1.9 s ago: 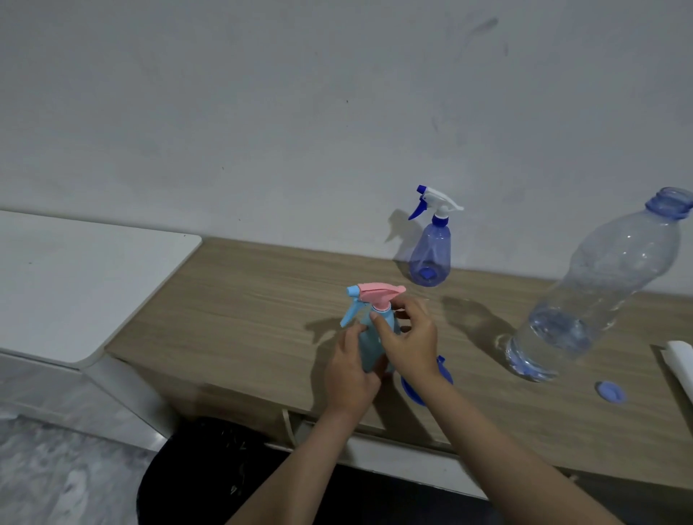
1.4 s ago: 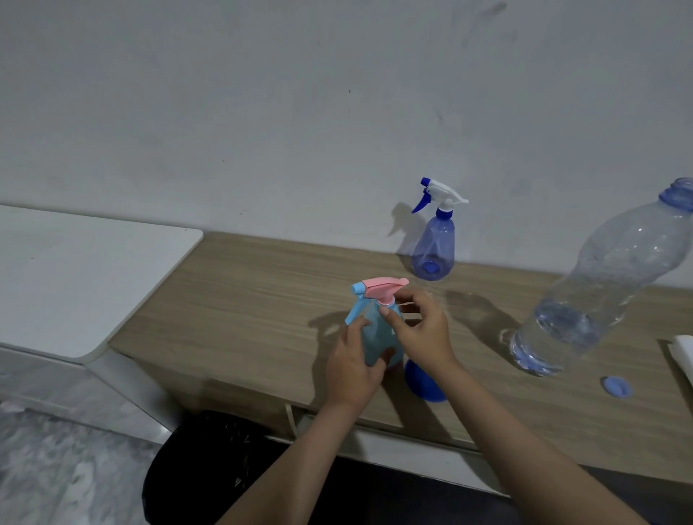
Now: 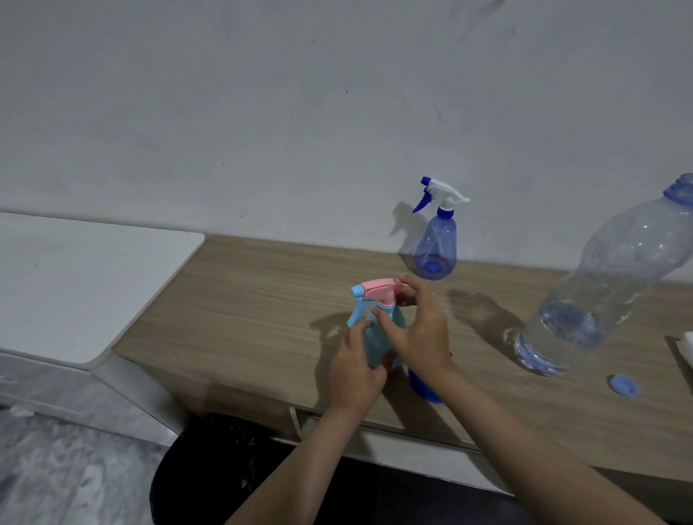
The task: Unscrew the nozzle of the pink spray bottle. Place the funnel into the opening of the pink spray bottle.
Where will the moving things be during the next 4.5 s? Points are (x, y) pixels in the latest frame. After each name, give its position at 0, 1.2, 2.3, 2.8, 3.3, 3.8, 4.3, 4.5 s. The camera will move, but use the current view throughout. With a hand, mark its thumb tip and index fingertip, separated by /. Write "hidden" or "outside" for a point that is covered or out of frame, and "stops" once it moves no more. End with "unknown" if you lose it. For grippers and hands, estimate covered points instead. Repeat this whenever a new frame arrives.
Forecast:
pink spray nozzle with blue trigger: (377, 290) (378, 287) (467, 216) (451, 328) stops
blue funnel: (427, 384) (427, 384) (427, 384) (427, 384) (431, 377) (457, 337) (430, 264) (405, 264)
right hand: (375, 311)/(396, 279) (379, 306)/(387, 274) (479, 233)/(484, 213) (462, 330)/(463, 328) (435, 401)/(416, 354) (446, 354)/(440, 301) (424, 288)/(453, 264) (398, 289)/(427, 263)

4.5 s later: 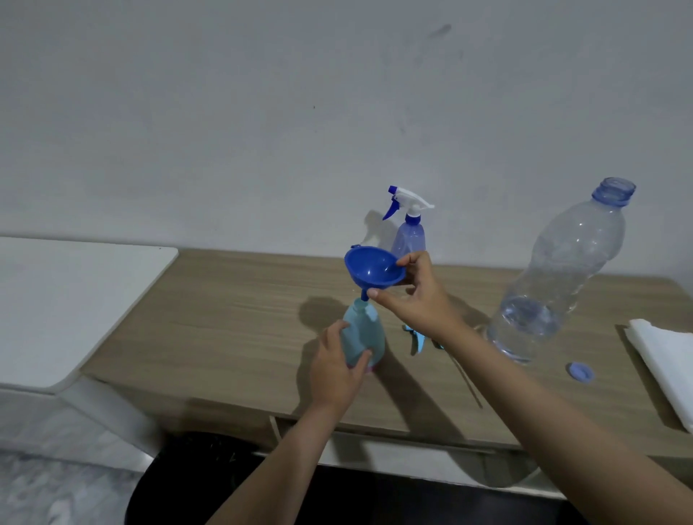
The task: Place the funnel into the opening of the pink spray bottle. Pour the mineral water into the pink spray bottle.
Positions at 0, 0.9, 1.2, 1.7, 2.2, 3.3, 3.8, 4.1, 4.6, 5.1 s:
blue funnel: (374, 268) (361, 288) stops
large clear mineral water bottle: (560, 273) (560, 273) (560, 273) (560, 273) (533, 293) (511, 348) (514, 346) (514, 345) (501, 332) (528, 269)
left hand: (369, 352)/(346, 325) (386, 327)/(324, 281) (390, 309)/(327, 273) (382, 305)/(345, 273) stops
right hand: (368, 292)/(394, 267) (406, 309)/(418, 275) (525, 294)/(591, 283) (516, 251)/(620, 201) (492, 271)/(530, 187) (426, 331)/(385, 259) (428, 331)/(383, 264) (426, 329)/(382, 260) (438, 301)/(420, 215) (499, 248)/(568, 168)

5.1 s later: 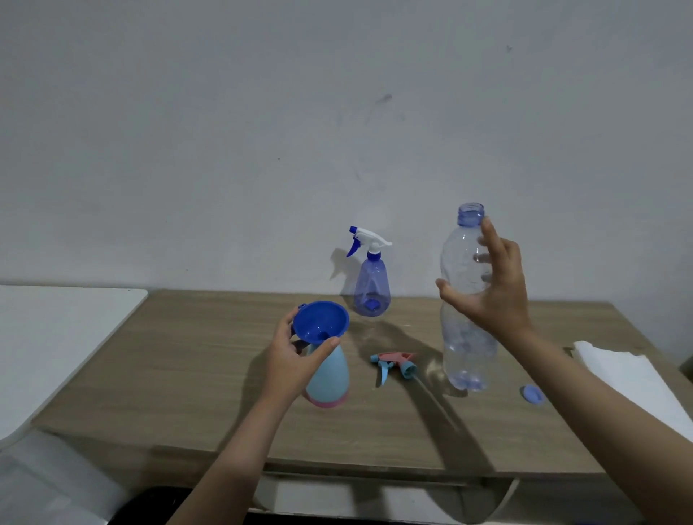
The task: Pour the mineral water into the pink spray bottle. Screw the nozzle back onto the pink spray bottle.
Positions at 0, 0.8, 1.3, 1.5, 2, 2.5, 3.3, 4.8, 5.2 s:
light blue spray bottle with pink base: (328, 375) (328, 375) (332, 373) (325, 372) (310, 371) (308, 371) stops
pink spray nozzle with blue trigger: (393, 360) (393, 360) (393, 360) (393, 360) (393, 360) (393, 360) (386, 355) (292, 321) (296, 328)
blue funnel: (321, 323) (323, 320) (311, 320) (311, 309) (358, 371) (350, 410) stops
left hand: (341, 342)/(308, 310) (346, 340)/(296, 306) (336, 363)/(306, 331) (328, 368)/(303, 346) (313, 370)/(293, 351) stops
right hand: (439, 281)/(486, 213) (399, 294)/(419, 256) (308, 351)/(297, 296) (308, 335)/(295, 283) (351, 394)/(369, 360) (342, 436)/(369, 405) (396, 363)/(404, 350) (296, 340)/(297, 310) (296, 350)/(317, 310)

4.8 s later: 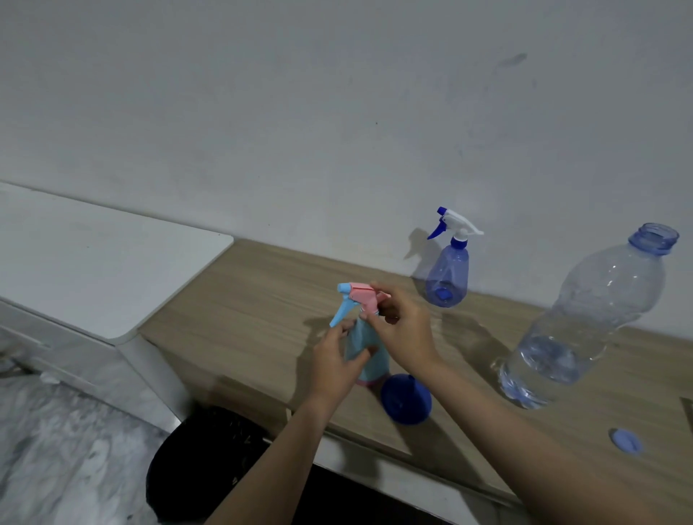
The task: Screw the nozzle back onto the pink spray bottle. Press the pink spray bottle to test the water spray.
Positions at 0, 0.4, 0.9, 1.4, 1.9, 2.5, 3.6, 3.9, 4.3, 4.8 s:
light blue spray bottle with pink base: (367, 349) (366, 352) (368, 352) (369, 352) (367, 350) (367, 353) (367, 351) (365, 351) (363, 354) (353, 371)
pink spray nozzle with blue trigger: (363, 296) (365, 303) (369, 296) (375, 298) (374, 298) (374, 299) (374, 299) (376, 299) (375, 300) (340, 289)
left hand: (375, 347)/(359, 325) (374, 348)/(357, 321) (370, 349)/(357, 325) (373, 351)/(358, 325) (373, 349)/(356, 326) (372, 351)/(357, 324) (368, 351)/(356, 323) (367, 351)/(356, 325) (359, 371)/(349, 339) (274, 371)/(255, 357)
right hand: (363, 316)/(369, 286) (361, 325)/(388, 290) (366, 329)/(370, 310) (360, 329)/(374, 313) (370, 326)/(371, 307) (360, 325)/(371, 314) (361, 322)/(363, 311) (362, 322)/(366, 312) (354, 319)/(389, 297) (329, 314)/(329, 310)

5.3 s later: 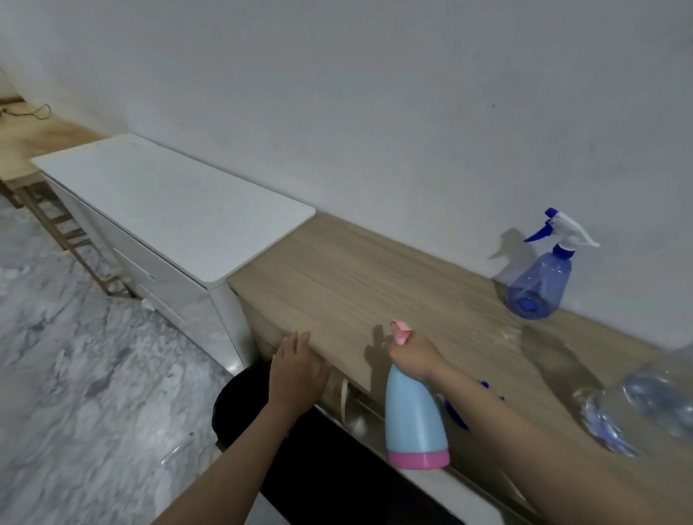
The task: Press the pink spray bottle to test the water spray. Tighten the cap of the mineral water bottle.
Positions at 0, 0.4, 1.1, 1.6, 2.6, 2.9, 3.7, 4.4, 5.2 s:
light blue spray bottle with pink base: (414, 417) (400, 437) (429, 420) (448, 316) (480, 258) (481, 261) stops
pink spray nozzle with blue trigger: (402, 331) (378, 346) (401, 333) (475, 236) (487, 213) (486, 215) stops
large clear mineral water bottle: (655, 401) (655, 401) (655, 401) (655, 401) (655, 401) (655, 401) (655, 401) outside outside
left hand: (331, 361)/(306, 340) (331, 363)/(305, 337) (351, 360)/(327, 337) (453, 346)/(432, 299) (486, 266)/(472, 247) (484, 266)/(471, 248) (552, 339)/(540, 306) outside outside
right hand: (385, 344)/(391, 341) (360, 361)/(366, 349) (384, 350)/(391, 353) (443, 239)/(478, 222) (498, 223)/(497, 213) (505, 230)/(497, 217) (588, 425)/(586, 420) outside outside

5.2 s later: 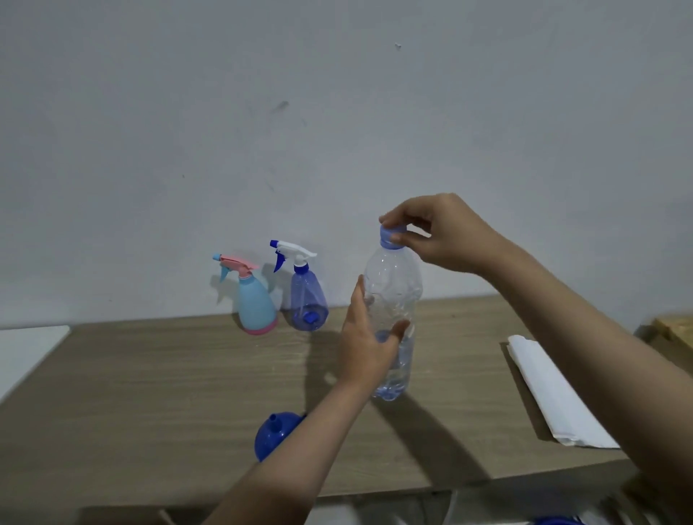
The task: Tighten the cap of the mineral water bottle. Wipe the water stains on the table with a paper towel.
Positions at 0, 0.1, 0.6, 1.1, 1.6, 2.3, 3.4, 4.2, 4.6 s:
blue funnel: (277, 435) (277, 435) (277, 435) (277, 435) (288, 428) (333, 348) (357, 313) stops
large clear mineral water bottle: (391, 308) (391, 308) (392, 310) (392, 311) (393, 307) (410, 271) (411, 244) (397, 245) (397, 245)
blue bottle cap: (392, 231) (393, 229) (394, 234) (395, 233) (396, 231) (423, 195) (415, 180) (404, 181) (404, 181)
left hand: (410, 320)/(362, 275) (411, 320)/(361, 276) (412, 320)/(362, 275) (412, 324)/(357, 275) (309, 438)/(264, 406) (340, 361)/(319, 336) (365, 326)/(344, 304) (537, 366)/(540, 353) (526, 358)/(516, 338)
right hand: (394, 233)/(385, 223) (384, 237)/(382, 224) (393, 238)/(395, 234) (373, 233)/(405, 236) (379, 346)/(415, 302) (378, 310)/(418, 280) (391, 299)/(436, 279) (594, 406)/(606, 407) (603, 419)/(613, 420)

